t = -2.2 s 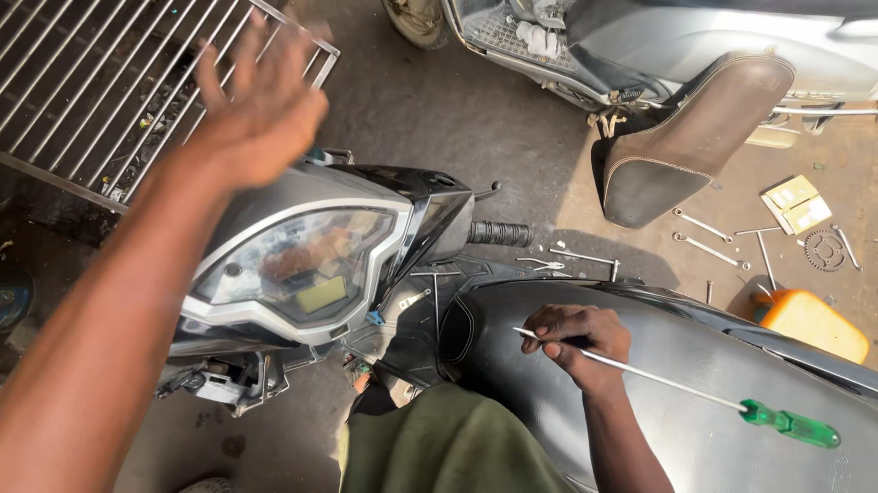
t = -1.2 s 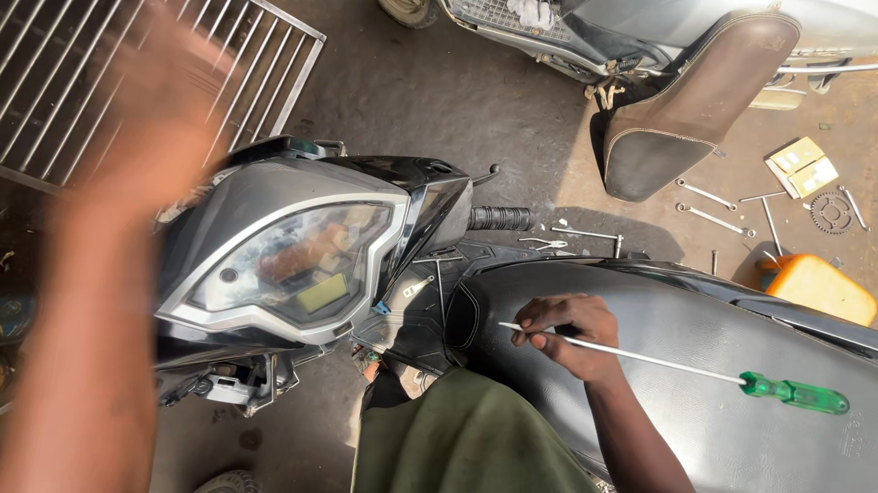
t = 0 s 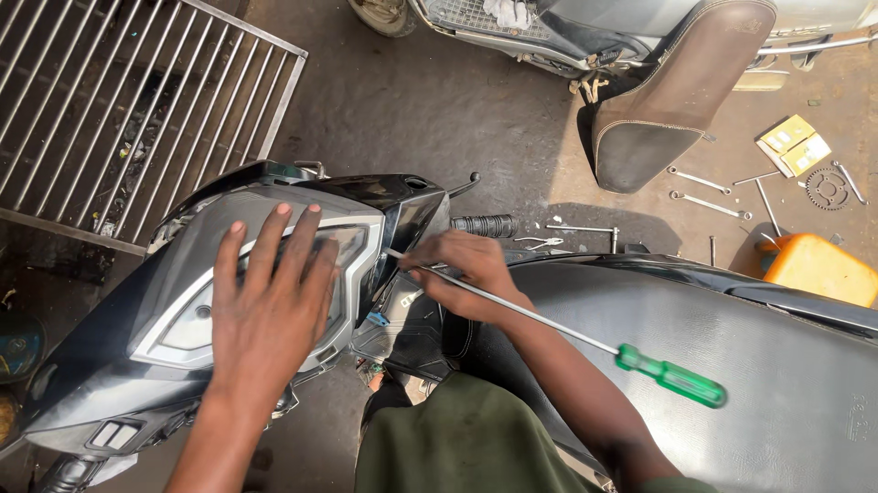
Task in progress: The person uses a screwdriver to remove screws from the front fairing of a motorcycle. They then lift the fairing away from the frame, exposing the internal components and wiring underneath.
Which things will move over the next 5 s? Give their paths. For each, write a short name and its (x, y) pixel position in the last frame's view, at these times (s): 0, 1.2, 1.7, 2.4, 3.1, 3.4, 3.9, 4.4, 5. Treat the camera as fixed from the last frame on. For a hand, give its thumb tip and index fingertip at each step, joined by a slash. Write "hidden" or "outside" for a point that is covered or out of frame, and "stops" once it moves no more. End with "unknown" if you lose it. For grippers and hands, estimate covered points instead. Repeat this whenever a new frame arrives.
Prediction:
long green-handled screwdriver: (560, 327) (515, 314) (511, 316) (509, 319) (510, 317) (513, 316) (509, 312) (514, 321) (502, 329)
left hand: (328, 270)/(325, 243) (337, 275)/(337, 242) (337, 272)/(337, 240) (341, 280)/(342, 240) (341, 286)/(344, 242) (339, 286)/(343, 245) (339, 284)/(342, 243) (338, 282)/(339, 244) (329, 277)/(326, 250)
right hand: (419, 276)/(414, 265) (374, 248)/(372, 240) (374, 246)/(374, 241) (376, 247)/(376, 239) (378, 247)/(373, 238) (378, 246)/(373, 237) (380, 245)/(373, 236) (373, 244)/(367, 233) (371, 247)/(364, 231)

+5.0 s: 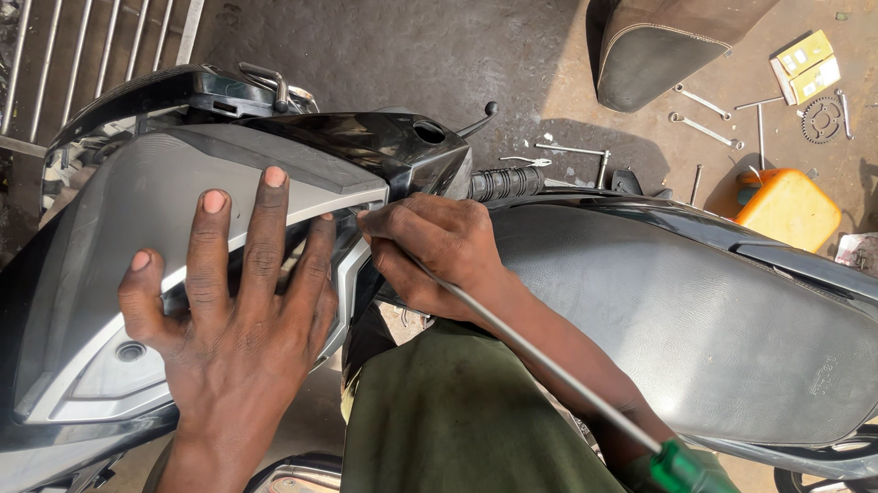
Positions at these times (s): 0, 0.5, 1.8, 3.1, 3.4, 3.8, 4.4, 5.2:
long green-handled screwdriver: (565, 378) (718, 357) (524, 452) (854, 291) outside (725, 466) (558, 406) (516, 390)
scooter handlebar fairing with speedometer: (203, 297) (209, 310) (187, 354) (203, 337) (189, 356) (187, 324) (175, 315) (136, 349)
left hand: (320, 276)/(313, 237) (329, 276)/(331, 228) outside (322, 267)/(305, 218) (325, 302)/(281, 251) (341, 298)/(318, 231) (370, 306)/(352, 229) (355, 323)/(323, 258)
right hand: (381, 243)/(372, 226) (479, 289)/(472, 288) (600, 452)/(593, 410) (826, 218)/(802, 202) outside/(877, 311) (676, 454)/(708, 441) (487, 348)/(522, 320) (407, 284)/(404, 247)

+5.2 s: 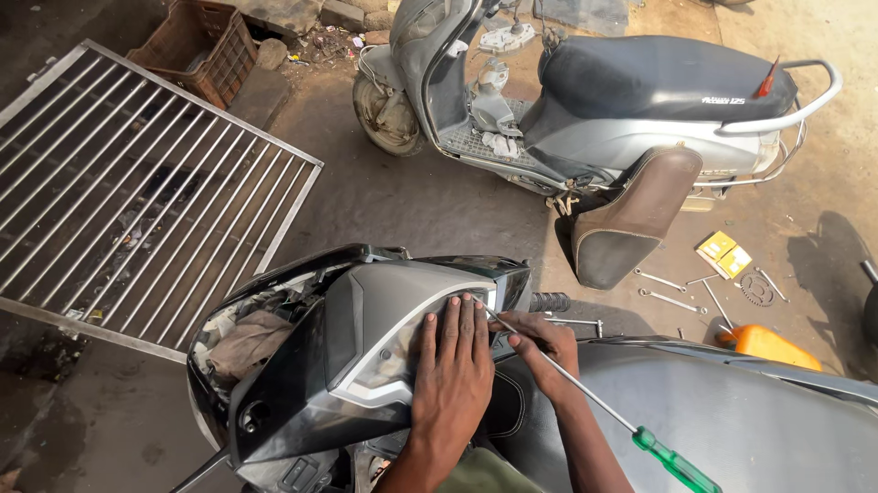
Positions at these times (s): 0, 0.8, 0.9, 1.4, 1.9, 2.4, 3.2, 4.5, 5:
long green-handled screwdriver: (598, 401) (614, 384) (618, 376) (620, 374) (616, 369) (618, 349) (614, 354) (620, 366) (620, 372)
left hand: (489, 353)/(474, 307) (492, 366)/(480, 311) (495, 366)/(482, 312) (479, 345)/(464, 309) (484, 337)/(469, 299) (478, 331)/(467, 297) (470, 342)/(460, 307) (469, 347)/(456, 321) (467, 333)/(463, 307)
right hand: (512, 337)/(506, 315) (501, 316)/(493, 297) (501, 315)/(493, 298) (498, 316)/(490, 297) (498, 315)/(491, 296) (499, 309)/(492, 292) (494, 314)/(489, 296) (493, 309)/(490, 294) (492, 306)/(486, 296)

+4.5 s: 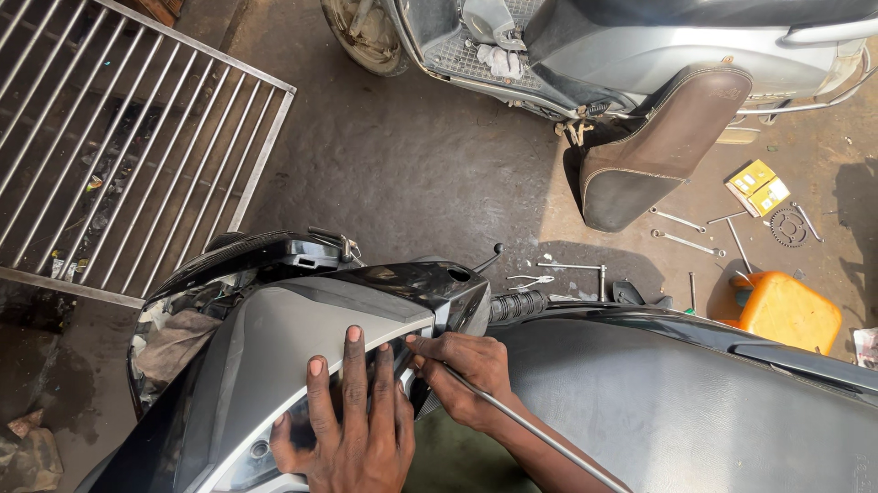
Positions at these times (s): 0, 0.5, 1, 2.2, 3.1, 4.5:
long green-handled screwdriver: (565, 453) (567, 452) (605, 465) (567, 474) (570, 480) (588, 475)
left hand: (396, 389)/(381, 357) (390, 379)/(386, 347) (384, 379)/(395, 341) (381, 384)/(389, 345) (378, 390)/(387, 353) (371, 397)/(378, 370)
right hand: (417, 358)/(413, 341) (418, 351)/(411, 338) (446, 364)/(438, 363) (427, 367)/(427, 358) (435, 369)/(427, 359) (427, 368)/(426, 357)

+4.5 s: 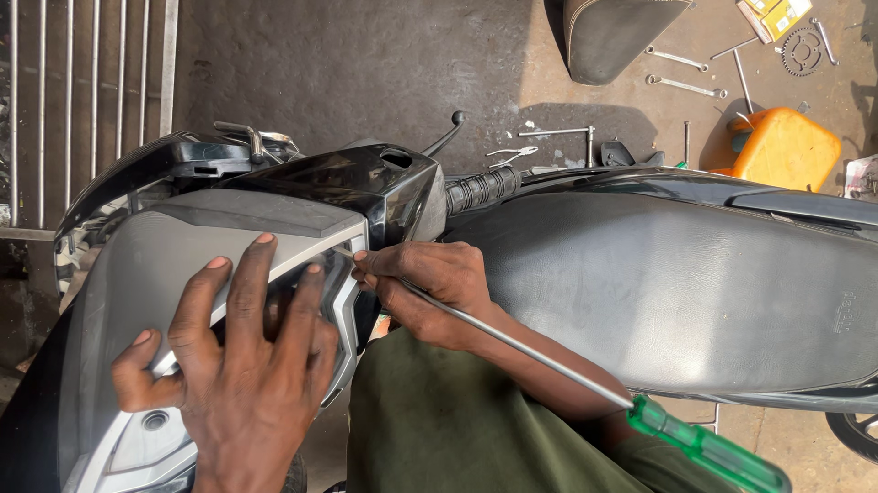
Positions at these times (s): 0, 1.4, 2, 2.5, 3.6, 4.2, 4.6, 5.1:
long green-handled screwdriver: (569, 373) (594, 338) (595, 329) (580, 338) (576, 374) (585, 388) (578, 341) (572, 314)
left hand: (311, 317)/(313, 286) (314, 311)/(318, 267) (280, 261)/(279, 247) (282, 263)/(275, 240) (327, 259)/(282, 260) (337, 331)/(316, 276) (353, 302)/(334, 248) (360, 316)/(323, 265)
right hand: (370, 277)/(364, 265) (366, 274)/(357, 256) (375, 268)/(364, 253) (369, 271)/(362, 259) (381, 267)/(380, 264) (396, 282)/(399, 272) (385, 266)/(386, 260) (376, 270)/(377, 260)

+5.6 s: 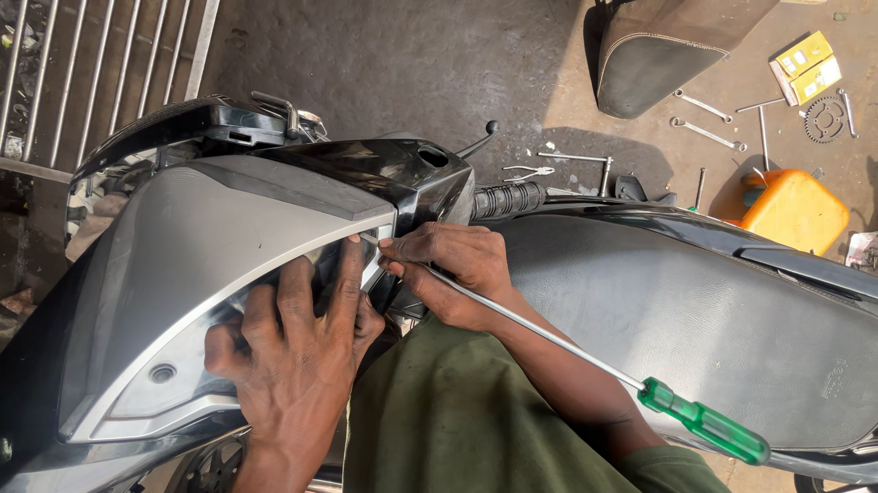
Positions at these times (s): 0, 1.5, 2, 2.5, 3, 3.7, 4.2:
long green-handled screwdriver: (576, 351) (579, 371) (584, 387) (573, 389) (614, 371) (618, 383) (566, 420)
left hand: (358, 303)/(347, 245) (362, 303)/(344, 246) (281, 277)/(272, 259) (293, 257)/(272, 244) (648, 389)/(658, 371) (548, 337)/(485, 290) (526, 367)/(463, 311)
right hand: (394, 266)/(396, 259) (387, 264)/(385, 253) (383, 261)/(386, 256) (385, 264)/(362, 236) (380, 256)/(383, 230) outside outside

